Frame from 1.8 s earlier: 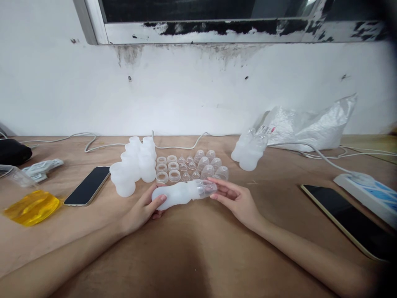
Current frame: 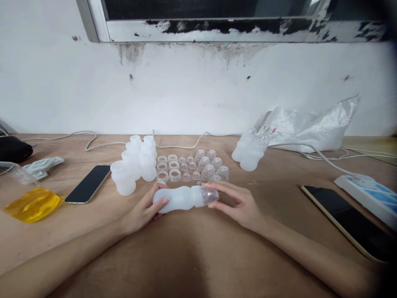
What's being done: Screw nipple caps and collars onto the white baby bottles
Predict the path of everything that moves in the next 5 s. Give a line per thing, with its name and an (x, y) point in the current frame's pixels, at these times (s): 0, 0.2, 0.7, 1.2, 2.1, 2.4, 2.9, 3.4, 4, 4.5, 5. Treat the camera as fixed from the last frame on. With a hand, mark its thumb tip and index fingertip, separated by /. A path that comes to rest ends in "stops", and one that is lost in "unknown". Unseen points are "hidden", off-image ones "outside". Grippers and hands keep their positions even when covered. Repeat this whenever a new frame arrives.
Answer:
white baby bottle with nipple: (177, 199) (179, 200) (220, 176) (261, 166) stops
clear dome cap: (209, 195) (214, 194) (263, 163) (275, 151) stops
left hand: (169, 197)/(170, 194) (168, 204)/(173, 194) (173, 212)/(179, 189) (174, 212)/(181, 192) (174, 216)/(179, 194) (177, 232)/(188, 199) unknown
right hand: (211, 204)/(205, 186) (215, 202)/(210, 183) (250, 173)/(250, 155) (263, 155)/(277, 149) unknown

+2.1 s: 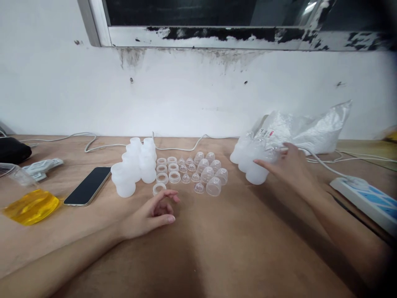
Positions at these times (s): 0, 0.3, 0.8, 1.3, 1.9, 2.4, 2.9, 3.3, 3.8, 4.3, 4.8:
translucent screw collar ring: (159, 190) (159, 190) (159, 190) (159, 190) (159, 190) (159, 190) (161, 192) (163, 193) (170, 182) (176, 181) (180, 184)
clear silicone nipple: (199, 188) (199, 188) (199, 188) (199, 188) (199, 188) (199, 188) (198, 188) (188, 199) (187, 184) (189, 194) (189, 191)
left hand: (174, 218)/(179, 196) (177, 234)/(188, 201) unknown

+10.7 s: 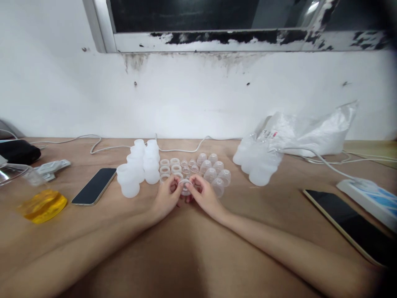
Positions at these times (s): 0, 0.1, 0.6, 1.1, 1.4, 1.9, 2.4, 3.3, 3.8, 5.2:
translucent screw collar ring: (185, 187) (185, 187) (185, 186) (185, 187) (184, 185) (186, 184) (185, 184) (196, 182) (191, 188) (196, 184)
clear silicone nipple: (185, 188) (185, 187) (185, 189) (185, 190) (185, 187) (189, 184) (190, 184) (201, 183) (199, 188) (203, 185)
white baby bottle: (128, 181) (128, 181) (128, 181) (128, 181) (128, 181) (128, 181) (127, 181) (167, 183) (171, 191) (174, 183)
left hand: (185, 184)/(181, 186) (185, 187)/(181, 186) (186, 190)/(181, 186) (185, 188)/(180, 186) (182, 185)/(179, 182) (147, 188)/(132, 169) (136, 186)/(123, 179) (168, 192)/(165, 179) (172, 200)/(175, 182) (159, 181)/(162, 171)
right hand: (186, 184)/(190, 187) (185, 186)/(192, 186) (187, 189)/(192, 186) (186, 189)/(191, 187) (185, 188)/(188, 181) (185, 191)/(183, 177) (184, 192)/(184, 178) (195, 190)/(196, 176) (191, 198)/(190, 178) (194, 192)/(196, 176)

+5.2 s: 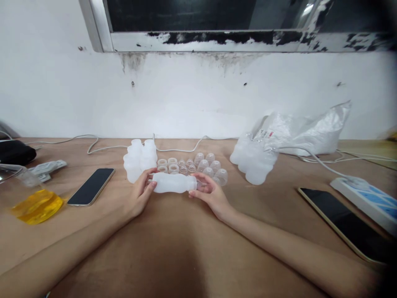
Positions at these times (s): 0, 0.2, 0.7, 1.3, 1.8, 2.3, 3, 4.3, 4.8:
translucent screw collar ring: (192, 184) (193, 182) (193, 183) (193, 182) (193, 183) (193, 184) (193, 185) (181, 165) (180, 166)
clear silicone nipple: (200, 185) (200, 183) (200, 183) (200, 183) (200, 183) (200, 184) (200, 185) (189, 162) (188, 164)
white baby bottle: (171, 183) (173, 182) (172, 182) (172, 181) (173, 182) (172, 183) (172, 186) (163, 174) (160, 174)
clear dome cap: (215, 182) (215, 182) (215, 182) (215, 182) (215, 182) (215, 182) (215, 182) hidden (212, 160)
left hand: (155, 181)/(159, 170) (158, 185)/(161, 172) (158, 185)/(159, 170) (161, 189)/(159, 167) (161, 194)/(162, 176) (162, 191)/(162, 174) (164, 194)/(164, 176) (158, 183)/(155, 173) (151, 178)/(155, 174)

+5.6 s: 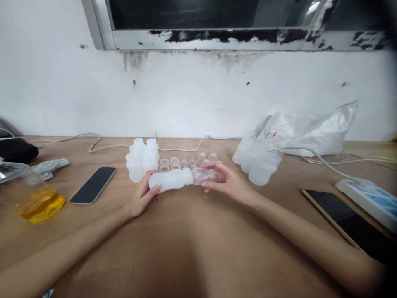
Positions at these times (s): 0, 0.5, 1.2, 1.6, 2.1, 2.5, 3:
translucent screw collar ring: (189, 176) (190, 181) (192, 182) (195, 183) (195, 181) (194, 186) (197, 184)
clear silicone nipple: (197, 175) (199, 179) (201, 181) (204, 182) (204, 180) (203, 185) (206, 182)
white baby bottle: (168, 180) (170, 184) (172, 184) (175, 186) (175, 184) (174, 189) (177, 187)
clear dome cap: (204, 175) (203, 179) (204, 181) (206, 182) (206, 180) (205, 185) (207, 182)
left hand: (159, 185)/(161, 176) (163, 189)/(163, 177) (165, 189)/(166, 178) (166, 192)/(167, 179) stops
right hand: (204, 184)/(201, 169) (203, 188)/(200, 174) (198, 191)/(195, 176) (197, 194)/(195, 177) stops

